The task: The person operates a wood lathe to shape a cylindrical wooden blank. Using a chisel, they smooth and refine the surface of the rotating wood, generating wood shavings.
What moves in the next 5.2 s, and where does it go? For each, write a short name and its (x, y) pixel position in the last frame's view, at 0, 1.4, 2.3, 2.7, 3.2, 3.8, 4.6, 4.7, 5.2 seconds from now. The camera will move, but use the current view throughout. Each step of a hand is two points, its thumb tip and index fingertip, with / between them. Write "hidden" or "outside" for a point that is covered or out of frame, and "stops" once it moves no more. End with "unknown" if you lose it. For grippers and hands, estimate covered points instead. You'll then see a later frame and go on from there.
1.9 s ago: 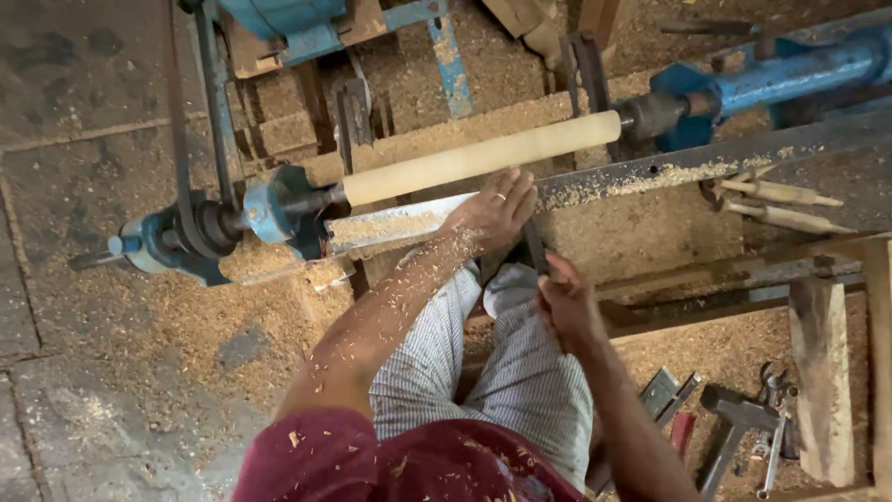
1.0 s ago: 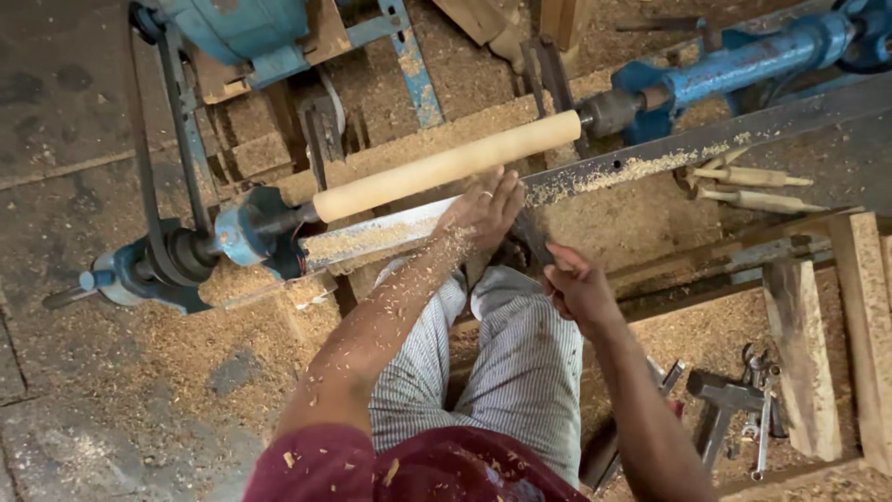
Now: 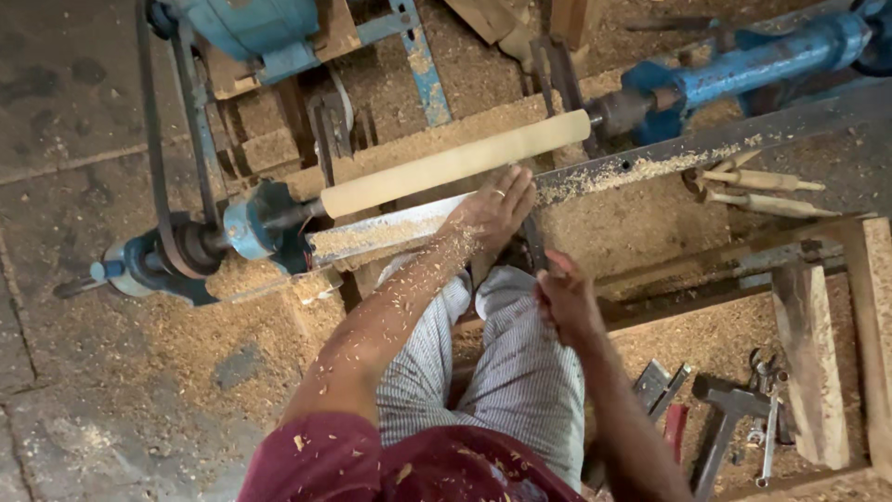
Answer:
flat steel turning chisel: (534, 243) (576, 202) (581, 233) (571, 218) (583, 233) (572, 234) (559, 230) (567, 229) (574, 232)
left hand: (519, 213)/(530, 187) (530, 200)/(554, 170) (515, 150)/(491, 160) (440, 183)/(419, 165) (558, 211)/(575, 181) (557, 210)/(574, 180) (557, 207)/(575, 175) stops
right hand: (541, 275)/(542, 252) (576, 250)/(577, 236) (598, 287)/(588, 294) (589, 266)/(581, 247) (595, 262)/(590, 244) (580, 264)/(573, 244) (564, 261)/(565, 241) (573, 261)/(573, 243) (587, 260)/(583, 241)

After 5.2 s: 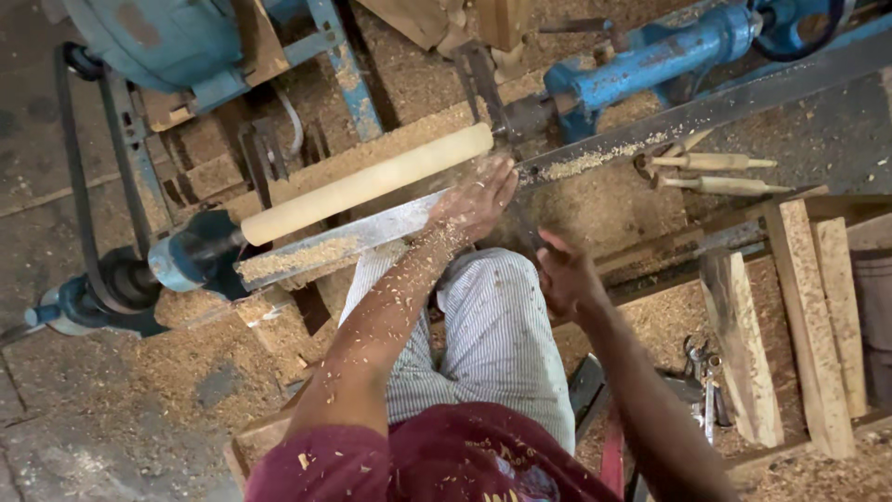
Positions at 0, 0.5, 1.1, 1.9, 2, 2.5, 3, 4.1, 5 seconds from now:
flat steel turning chisel: (525, 226) (516, 225) (527, 223) (507, 224) (518, 229) (517, 209) (642, 278) (520, 233) (505, 239)
left hand: (499, 203)/(511, 170) (496, 201)/(510, 170) (497, 203)/(508, 173) (487, 202)/(502, 172) (489, 209)/(498, 178) (493, 192)/(505, 155) (417, 251)/(423, 215) (496, 222)/(501, 190) (482, 217)/(501, 183)
right hand: (540, 254)/(537, 234) (522, 255)/(523, 236) (550, 251)/(546, 232) (512, 259)/(512, 239) (537, 263)/(534, 252) (530, 243)/(527, 226) (629, 299)/(635, 274) (544, 266)/(539, 244) (513, 277)/(511, 252)

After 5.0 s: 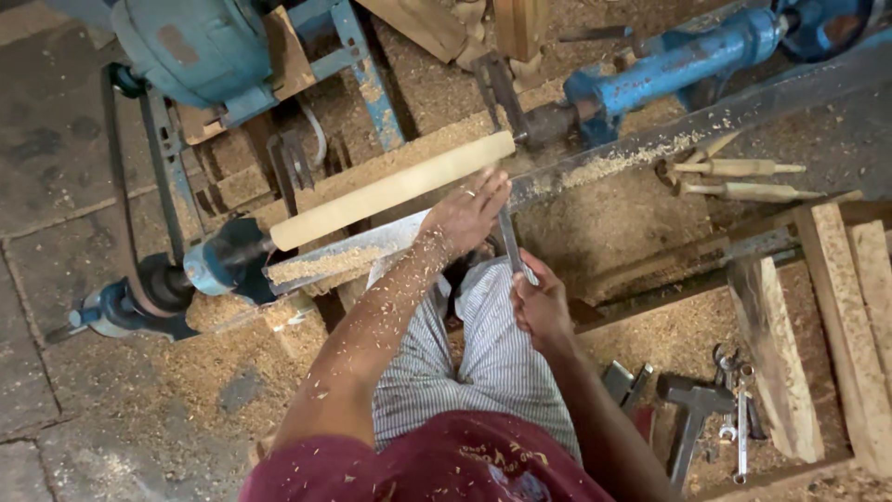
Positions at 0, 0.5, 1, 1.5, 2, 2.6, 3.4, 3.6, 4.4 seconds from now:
flat steel turning chisel: (509, 237) (550, 203) (524, 216) (534, 227) (542, 219) (532, 230) (552, 230) (542, 233) (519, 232)
left hand: (486, 216)/(505, 182) (538, 368)/(571, 354) (551, 395)/(542, 389) (509, 218)/(533, 190) (514, 221)/(528, 196) (509, 215)/(533, 188) (518, 231)/(528, 199) (513, 227)/(529, 196) (500, 219)/(525, 189)
right hand: (517, 275)/(515, 251) (572, 254)/(569, 229) (540, 264)/(537, 240) (543, 267)/(545, 244) (574, 262)/(565, 240) (539, 266)/(538, 244) (575, 260)/(566, 241) (565, 265)/(560, 247) (526, 273)/(527, 248)

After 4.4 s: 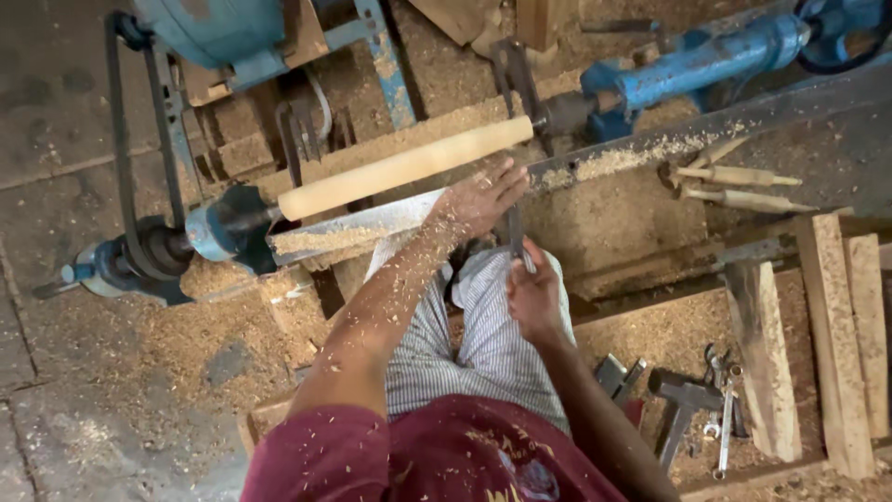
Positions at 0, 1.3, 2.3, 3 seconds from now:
flat steel turning chisel: (514, 226) (518, 228) (511, 229) (533, 220)
right hand: (518, 268)/(520, 243) (532, 264)/(533, 243) (520, 266)/(521, 243) (552, 253)/(547, 234)

